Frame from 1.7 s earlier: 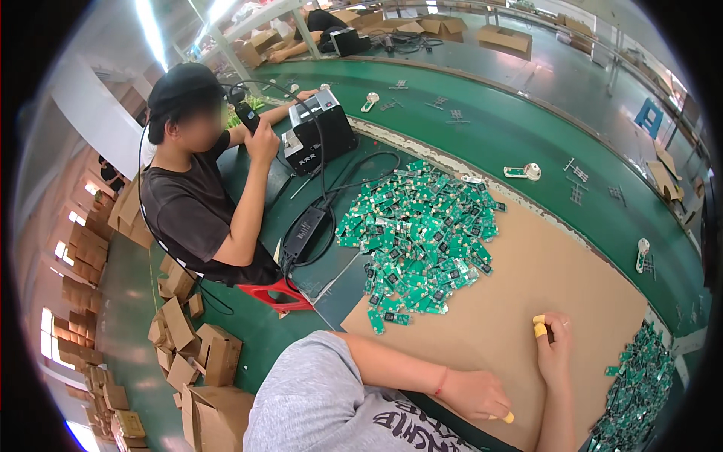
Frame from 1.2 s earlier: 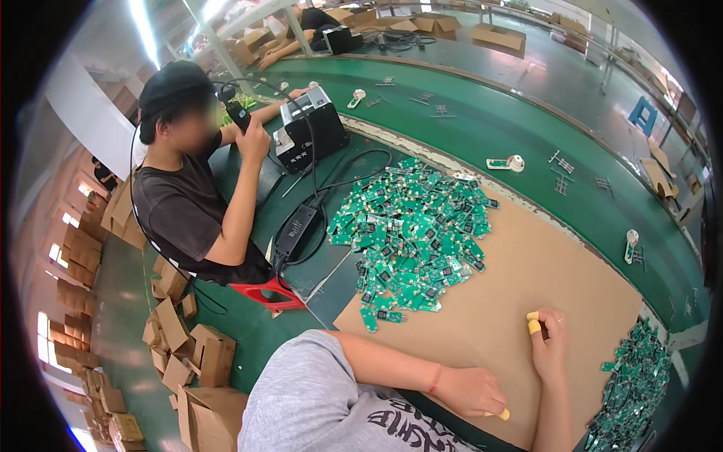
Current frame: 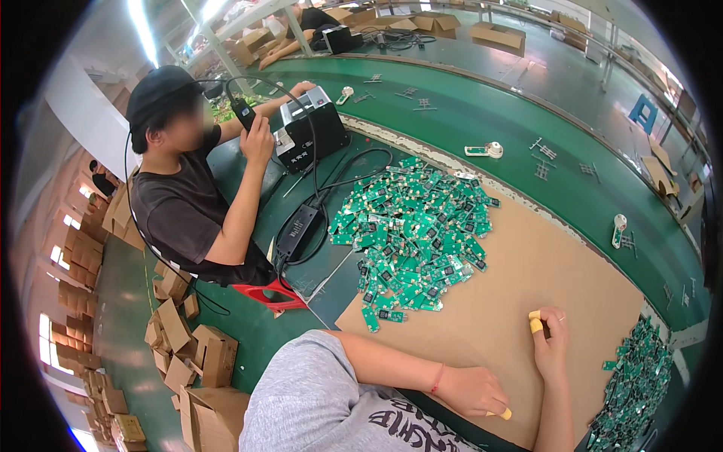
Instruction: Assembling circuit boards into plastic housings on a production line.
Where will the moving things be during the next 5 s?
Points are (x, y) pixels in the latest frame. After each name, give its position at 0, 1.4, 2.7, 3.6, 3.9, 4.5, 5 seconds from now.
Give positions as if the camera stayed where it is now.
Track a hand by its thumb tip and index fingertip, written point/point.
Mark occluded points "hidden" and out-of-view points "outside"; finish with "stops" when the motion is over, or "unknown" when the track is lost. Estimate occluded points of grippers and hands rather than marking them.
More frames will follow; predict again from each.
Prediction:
white plastic housing with circuit board: (619, 229) (619, 229) (619, 229) (619, 229) (619, 229) (557, 183) (544, 170)
left hand: (488, 414)/(495, 411) (473, 393)/(487, 403) (482, 412)/(489, 411) (488, 397)/(516, 395) (542, 209)/(542, 200) (545, 181)/(538, 177) (539, 169)/(530, 159)
right hand: (539, 326)/(540, 319) (518, 312)/(520, 307) (536, 325)/(536, 319) (533, 324)/(536, 318) (531, 323)/(533, 317) (533, 329)/(536, 322) (534, 323)/(534, 316)

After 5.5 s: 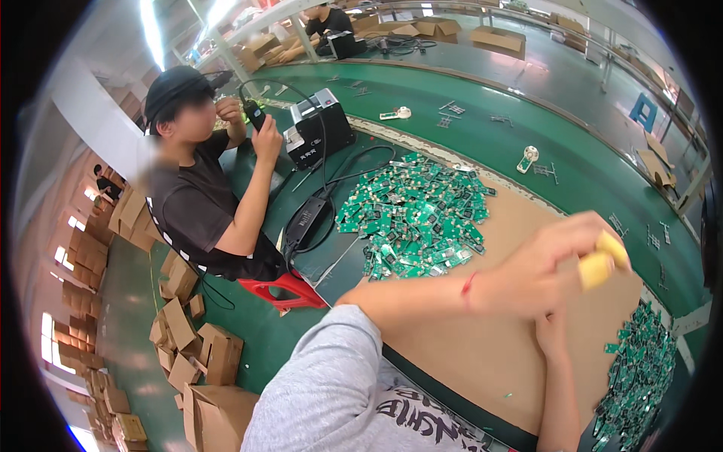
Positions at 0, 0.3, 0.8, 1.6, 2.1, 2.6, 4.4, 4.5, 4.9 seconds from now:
left hand: (601, 265)/(613, 265) (328, 410)/(450, 444) outside (340, 430)/(343, 422) (358, 436)/(334, 430) (575, 225)/(578, 222) (562, 261)/(562, 259) stops
right hand: (535, 303)/(537, 295) (537, 309)/(538, 303) (539, 309)/(539, 303) (542, 313)/(540, 305) (539, 315)/(538, 308) (592, 263)/(602, 245) (571, 290)/(571, 285) stops

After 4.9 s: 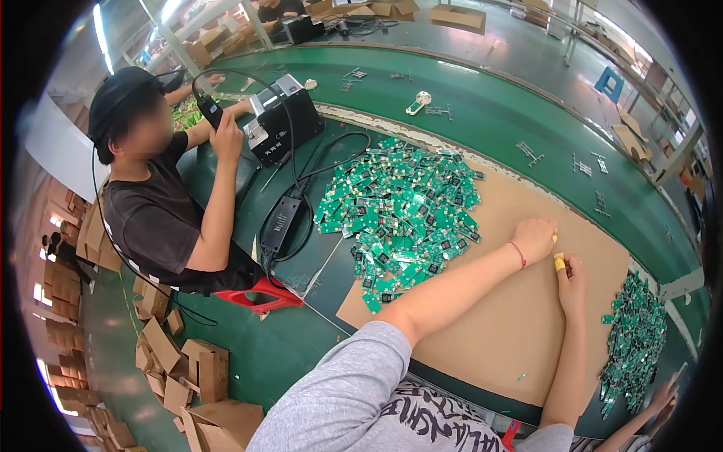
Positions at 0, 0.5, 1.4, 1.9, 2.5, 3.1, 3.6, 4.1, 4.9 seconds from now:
left hand: (549, 239)/(549, 235) (549, 239)/(550, 233) (552, 241)/(551, 239) (537, 232)/(534, 225) stops

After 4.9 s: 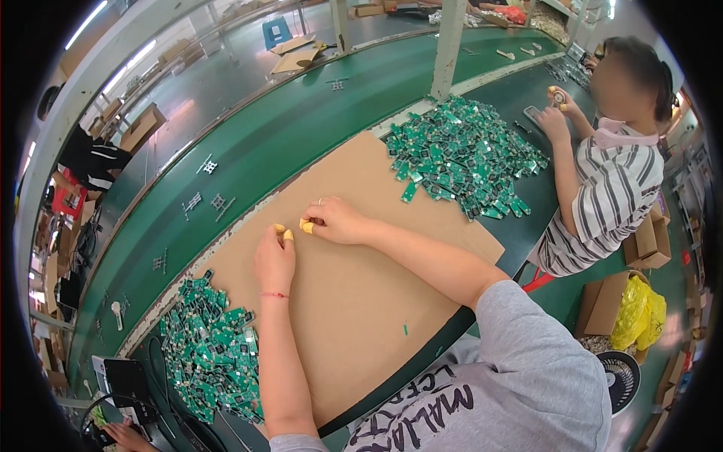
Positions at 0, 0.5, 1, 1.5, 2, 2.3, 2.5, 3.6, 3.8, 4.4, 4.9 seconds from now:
left hand: (287, 237)/(280, 234) (288, 236)/(281, 234) (289, 237)/(283, 234) (290, 235)/(285, 232) (286, 223)/(276, 208) outside/(143, 373) unknown

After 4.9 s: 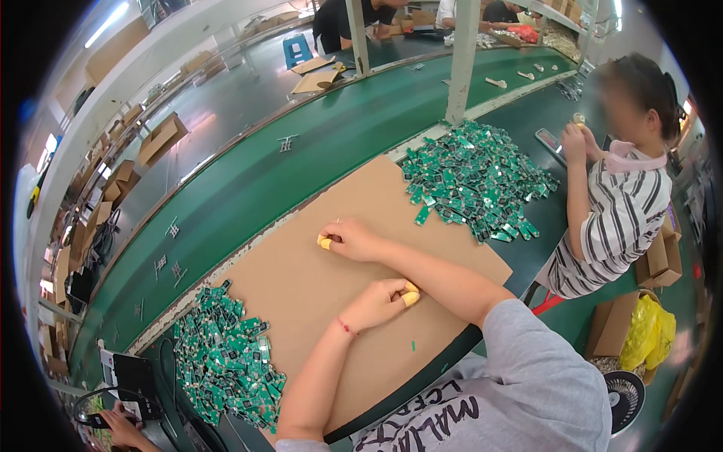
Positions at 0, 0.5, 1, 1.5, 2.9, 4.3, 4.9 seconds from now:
right hand: (328, 245)/(322, 241) (329, 245)/(324, 241) (330, 244)/(326, 240) (329, 244)/(325, 239) (537, 96)/(549, 97) (340, 248)/(332, 242) (339, 248)/(333, 244)

